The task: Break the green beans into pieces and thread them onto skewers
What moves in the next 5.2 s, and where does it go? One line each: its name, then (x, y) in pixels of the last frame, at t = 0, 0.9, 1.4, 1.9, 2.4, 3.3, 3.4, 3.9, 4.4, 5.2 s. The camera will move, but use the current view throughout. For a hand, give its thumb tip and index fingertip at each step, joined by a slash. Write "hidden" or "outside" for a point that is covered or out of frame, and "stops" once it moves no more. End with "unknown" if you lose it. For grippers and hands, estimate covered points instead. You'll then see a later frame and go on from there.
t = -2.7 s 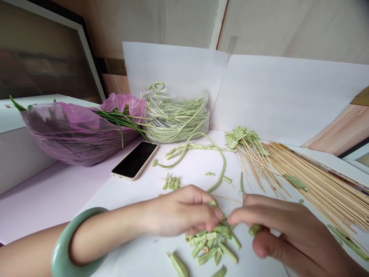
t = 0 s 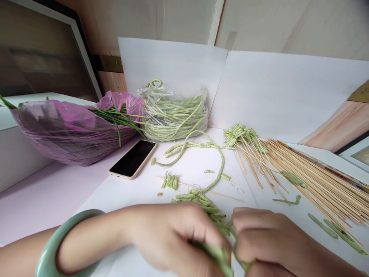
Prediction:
green bean pod: (242, 262) (228, 218) (230, 212) (236, 235) (230, 229) (221, 220) (224, 220) (225, 213) (226, 208) (228, 200)
handful of green bean pieces: (216, 255) (206, 215) (207, 202) (209, 216) (216, 222) (206, 204) (206, 203) (207, 206) (202, 268) (202, 202)

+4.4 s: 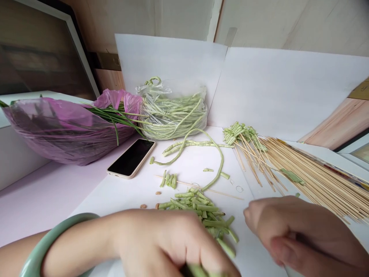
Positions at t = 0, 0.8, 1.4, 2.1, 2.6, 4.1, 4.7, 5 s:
green bean pod: (226, 207) (227, 199) (229, 213) (227, 227) hidden (215, 205) hidden hidden
handful of green bean pieces: hidden (201, 201) (208, 206) (207, 207) hidden (198, 193) (202, 204) (202, 206)

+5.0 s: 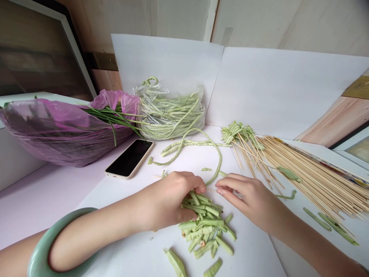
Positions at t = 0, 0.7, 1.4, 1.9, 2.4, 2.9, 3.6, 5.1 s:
long curved green bean: (202, 133) (204, 134) (210, 145) (218, 154) (219, 161) (219, 160) (220, 158) (225, 172)
handful of green bean pieces: hidden hidden hidden hidden hidden hidden (203, 187) (208, 256)
left hand: (193, 214)/(204, 197) (209, 205)/(205, 186) (201, 180)/(200, 188) (213, 201)/(201, 214) outside unknown
right hand: (221, 188)/(218, 193) (217, 181)/(208, 185) (218, 183)/(214, 191) (214, 196)/(216, 208) (207, 252)/outside unknown

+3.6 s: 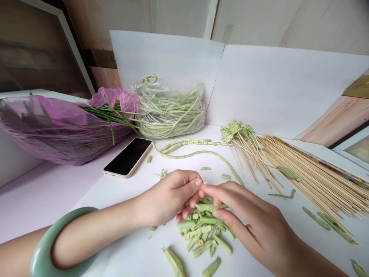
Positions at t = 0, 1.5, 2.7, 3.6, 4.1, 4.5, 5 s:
long curved green bean: (219, 156) (221, 169) (215, 160) (214, 161) stops
handful of green bean pieces: (202, 185) (206, 256) (204, 197) (202, 213) (202, 274) (200, 195) (202, 192)
right hand: (222, 206)/(202, 191) (222, 253)/(241, 275) (217, 205)/(220, 198) (211, 222)/(236, 244) (241, 234)/(246, 248) (236, 202)/(212, 197) (223, 215)/(221, 211)

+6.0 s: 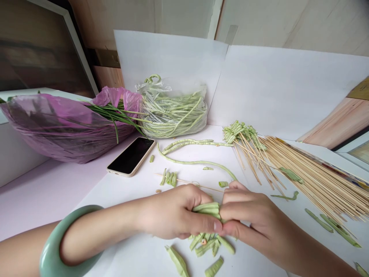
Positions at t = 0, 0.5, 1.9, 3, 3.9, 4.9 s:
long curved green bean: (211, 164) (204, 170) (202, 170) (193, 178) (190, 182) (187, 183)
handful of green bean pieces: (208, 209) (211, 197) (205, 193) (210, 206) (225, 257) hidden
left hand: (235, 232)/(200, 232) (242, 209)/(216, 227) (232, 199)/(207, 209) (238, 218)/(206, 240) (241, 270)/(212, 263) (225, 257)/(208, 274)
right hand: (216, 225)/(236, 248) (231, 204)/(224, 215) (221, 199)/(223, 211) (227, 214)/(223, 230) (228, 231)/(247, 247) (224, 258)/(259, 266)

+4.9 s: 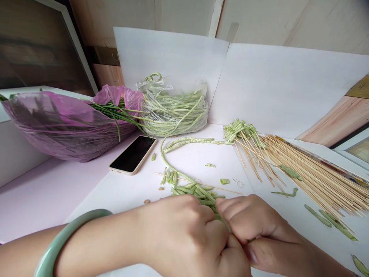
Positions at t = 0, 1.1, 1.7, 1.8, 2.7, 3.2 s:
long curved green bean: (190, 180) (194, 173) (198, 173) (198, 174) (197, 178) (198, 187)
handful of green bean pieces: hidden (202, 189) (212, 194) (213, 196) (213, 213) (220, 248)
left hand: (229, 249)/(213, 266) (208, 176)/(218, 191) (229, 201)/(225, 229) (235, 207)/(224, 233) (249, 253)/(206, 242) outside/(203, 272)
right hand: (230, 250)/(263, 257) (239, 184)/(221, 169) (220, 209)/(228, 219) (218, 214)/(237, 217) (220, 226)/(234, 240) outside

